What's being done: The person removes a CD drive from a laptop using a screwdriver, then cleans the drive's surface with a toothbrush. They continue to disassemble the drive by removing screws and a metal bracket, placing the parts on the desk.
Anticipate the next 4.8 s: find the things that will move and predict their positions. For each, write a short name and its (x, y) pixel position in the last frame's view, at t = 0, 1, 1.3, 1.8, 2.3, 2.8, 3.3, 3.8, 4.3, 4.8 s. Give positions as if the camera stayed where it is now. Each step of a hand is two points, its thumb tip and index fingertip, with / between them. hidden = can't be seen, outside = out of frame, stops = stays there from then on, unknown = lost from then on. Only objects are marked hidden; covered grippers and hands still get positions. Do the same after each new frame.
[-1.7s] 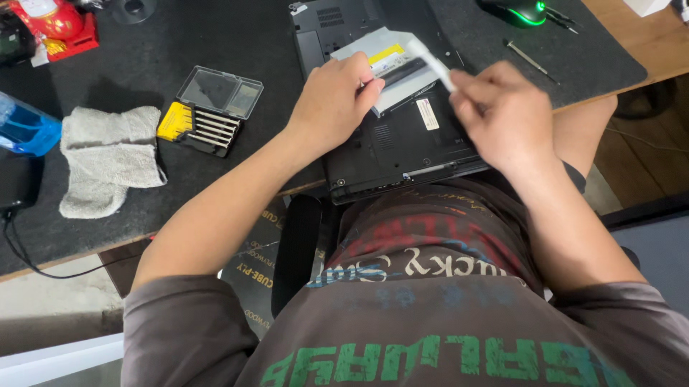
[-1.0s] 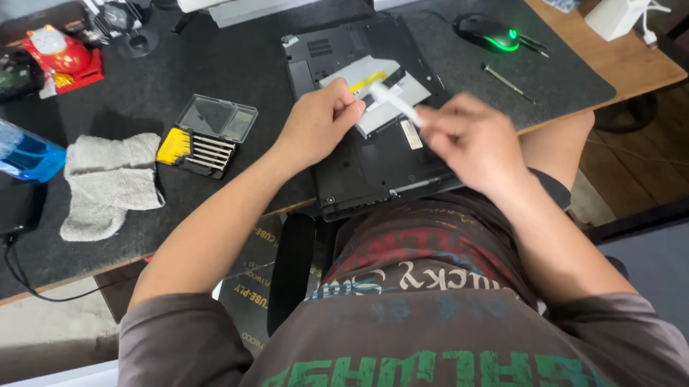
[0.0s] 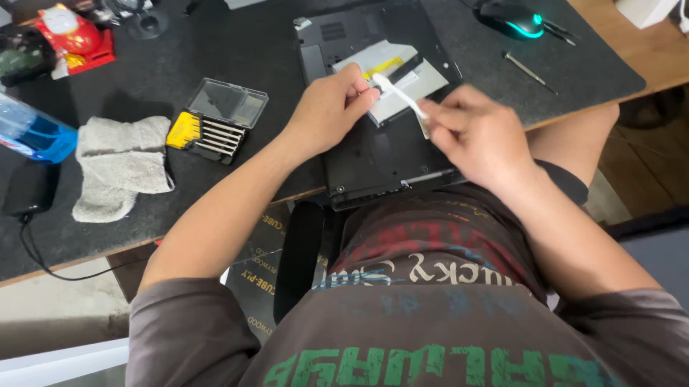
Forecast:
white and pink toothbrush: (420, 111) (416, 113) (428, 100) (468, 86) (446, 83) (415, 97) (424, 48) (460, 74) (474, 73) (481, 74)
black plastic drive bezel strip: (396, 74) (402, 81) (394, 77) (374, 53) (385, 75) (375, 51) (382, 53) (376, 74) (386, 63) (388, 68)
left hand: (372, 91)/(357, 100) (365, 104)/(360, 99) (364, 103)/(358, 100) (347, 68)/(341, 63) (377, 9)/(380, 16) outside outside (385, 2)/(394, 12) (385, 16)/(362, 18) (391, 9)/outside
right hand: (436, 117)/(425, 101) (430, 122)/(418, 107) (438, 119)/(426, 105) (478, 105)/(481, 84) (458, 112)/(462, 85) (431, 120)/(427, 95) (433, 81)/(428, 53) (471, 94)/(470, 72) (482, 87)/(487, 61) (559, 174)/(563, 161)

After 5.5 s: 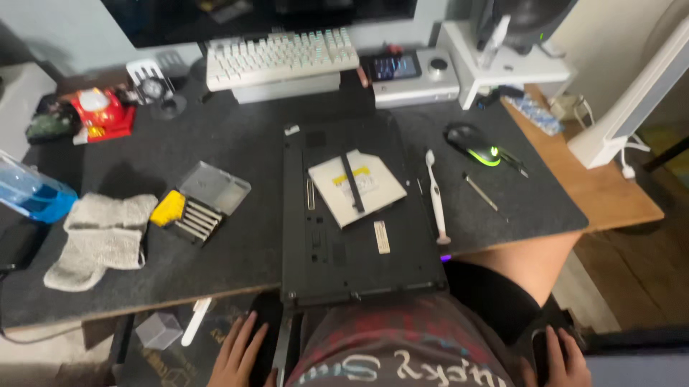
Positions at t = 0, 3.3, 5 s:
left hand: (277, 359)/(269, 319) outside/(219, 381) outside

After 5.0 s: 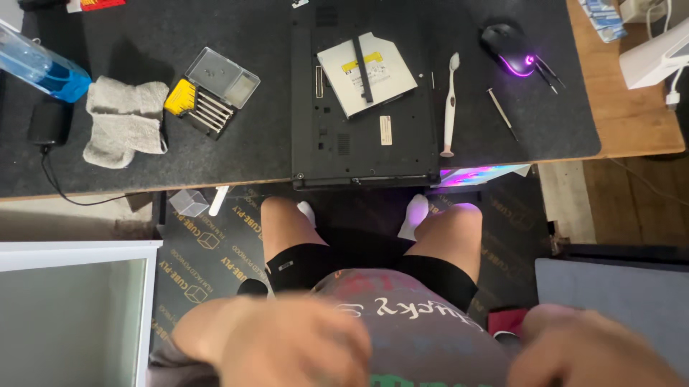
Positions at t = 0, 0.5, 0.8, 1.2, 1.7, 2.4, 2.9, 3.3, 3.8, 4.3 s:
silver CD drive: (366, 73) (366, 73) (366, 73) (366, 73) (366, 73) (366, 73) (373, 64) (363, 51) (341, 59) (336, 49)
black plastic drive bezel strip: (363, 69) (363, 69) (363, 69) (363, 69) (363, 69) (358, 57) (439, 74) outside (343, 33) (333, 8)
left hand: outside/(297, 350) (281, 277)/(302, 273) (244, 185)/(276, 203) (226, 160)/(232, 153) (227, 168)/(235, 156) (364, 134)/(326, 46) (362, 93)/(353, 49) (346, 64)/(342, 41) (337, 66)/(329, 54) (330, 62)/(324, 53)
right hand: (554, 383)/(537, 374) (463, 265)/(442, 263) (490, 171)/(451, 178) (483, 139)/(468, 144) (481, 146)/(478, 148) (350, 66)/(374, 71) (438, 44)/(446, 41) outside (332, 28)/(327, 19) (326, 8)/(319, 2)

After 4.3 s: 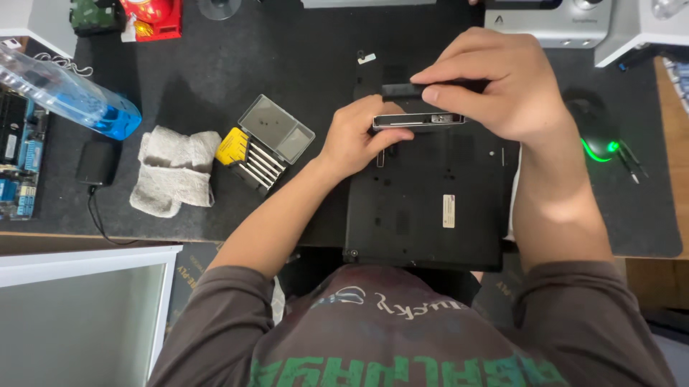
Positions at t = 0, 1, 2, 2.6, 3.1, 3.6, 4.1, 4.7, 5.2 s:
silver CD drive: (418, 119) (414, 118) (421, 106) (419, 108) (419, 106) (418, 106) (420, 107) (406, 98) (399, 84)
black plastic drive bezel strip: (431, 89) (414, 102) (427, 80) (426, 80) (425, 76) (425, 77) (425, 83) (416, 50) (396, 37)
left hand: (412, 137)/(404, 123) (410, 123)/(407, 108) (401, 106)/(394, 70) (400, 104)/(390, 62) (399, 102)/(390, 60) (397, 100)/(394, 62) (397, 101)/(398, 69) (384, 84)/(383, 80) (372, 81)/(374, 77)
right hand: (425, 92)/(419, 85) (418, 95)/(407, 92) (483, 74)/(482, 68) (478, 72)/(481, 72) (479, 66)/(482, 68) (474, 69)/(480, 75) (477, 85)/(481, 83) (447, 83)/(447, 32) (449, 104)/(448, 65)

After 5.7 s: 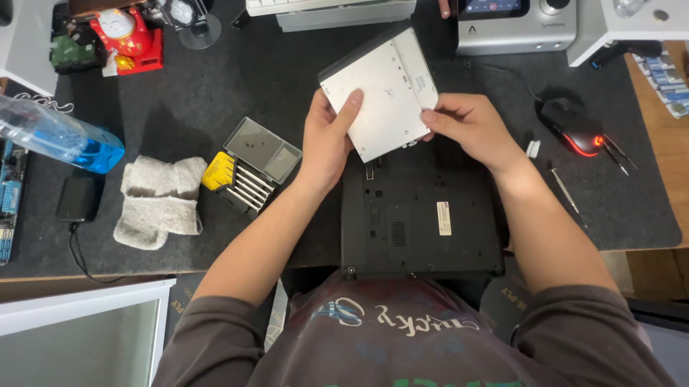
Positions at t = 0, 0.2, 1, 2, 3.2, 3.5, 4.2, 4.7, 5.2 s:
silver CD drive: (379, 94) (383, 109) (399, 119) (418, 136) (373, 98) (391, 123) (389, 115) (392, 119) (388, 120)
black plastic drive bezel strip: (364, 49) (368, 64) hidden hidden hidden hidden hidden hidden hidden
small metal precision screwdriver: (566, 191) (566, 191) (566, 191) (566, 191) (566, 191) (566, 191) (520, 82) (435, 63) (429, 77)
left hand: (357, 92)/(351, 87) (363, 98)/(341, 86) (363, 95)/(374, 105) (409, 148)/(414, 124) (372, 115)/(368, 96) (392, 128)/(389, 105) (387, 126)/(387, 107) (391, 131)/(394, 109) (393, 131)/(396, 108)
right hand: (421, 116)/(420, 122) (427, 108)/(426, 123) (437, 104)/(428, 97) (481, 80)/(437, 98) (496, 53)/(465, 74) (579, 126)/(584, 134) (535, 53)/(546, 66) (429, 56)/(445, 58) (422, 67)/(434, 73)

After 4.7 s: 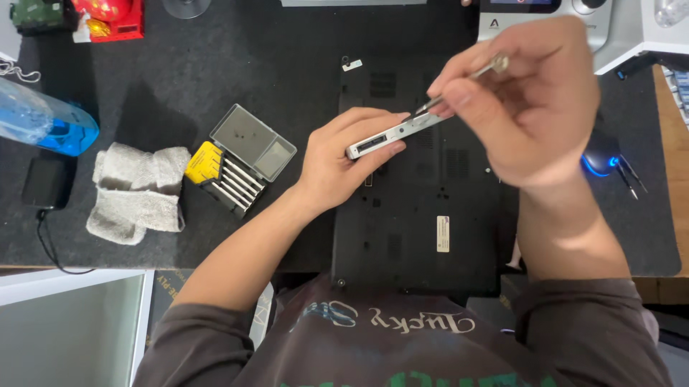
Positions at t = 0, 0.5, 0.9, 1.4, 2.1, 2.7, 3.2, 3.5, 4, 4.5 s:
small metal precision screwdriver: (461, 86) (451, 101) (453, 99) (432, 91) (397, 112) (405, 111) (406, 114) (409, 110) (437, 89) (463, 70)
right hand: (453, 73)/(472, 78) (444, 85)/(457, 92) (444, 84)/(448, 97) (434, 80)/(452, 101) (455, 80)/(445, 88) (407, 86)/(468, 103) (413, 89)/(471, 109) (404, 89)/(469, 105) (422, 62)/(477, 84) (456, 52)/(487, 60)

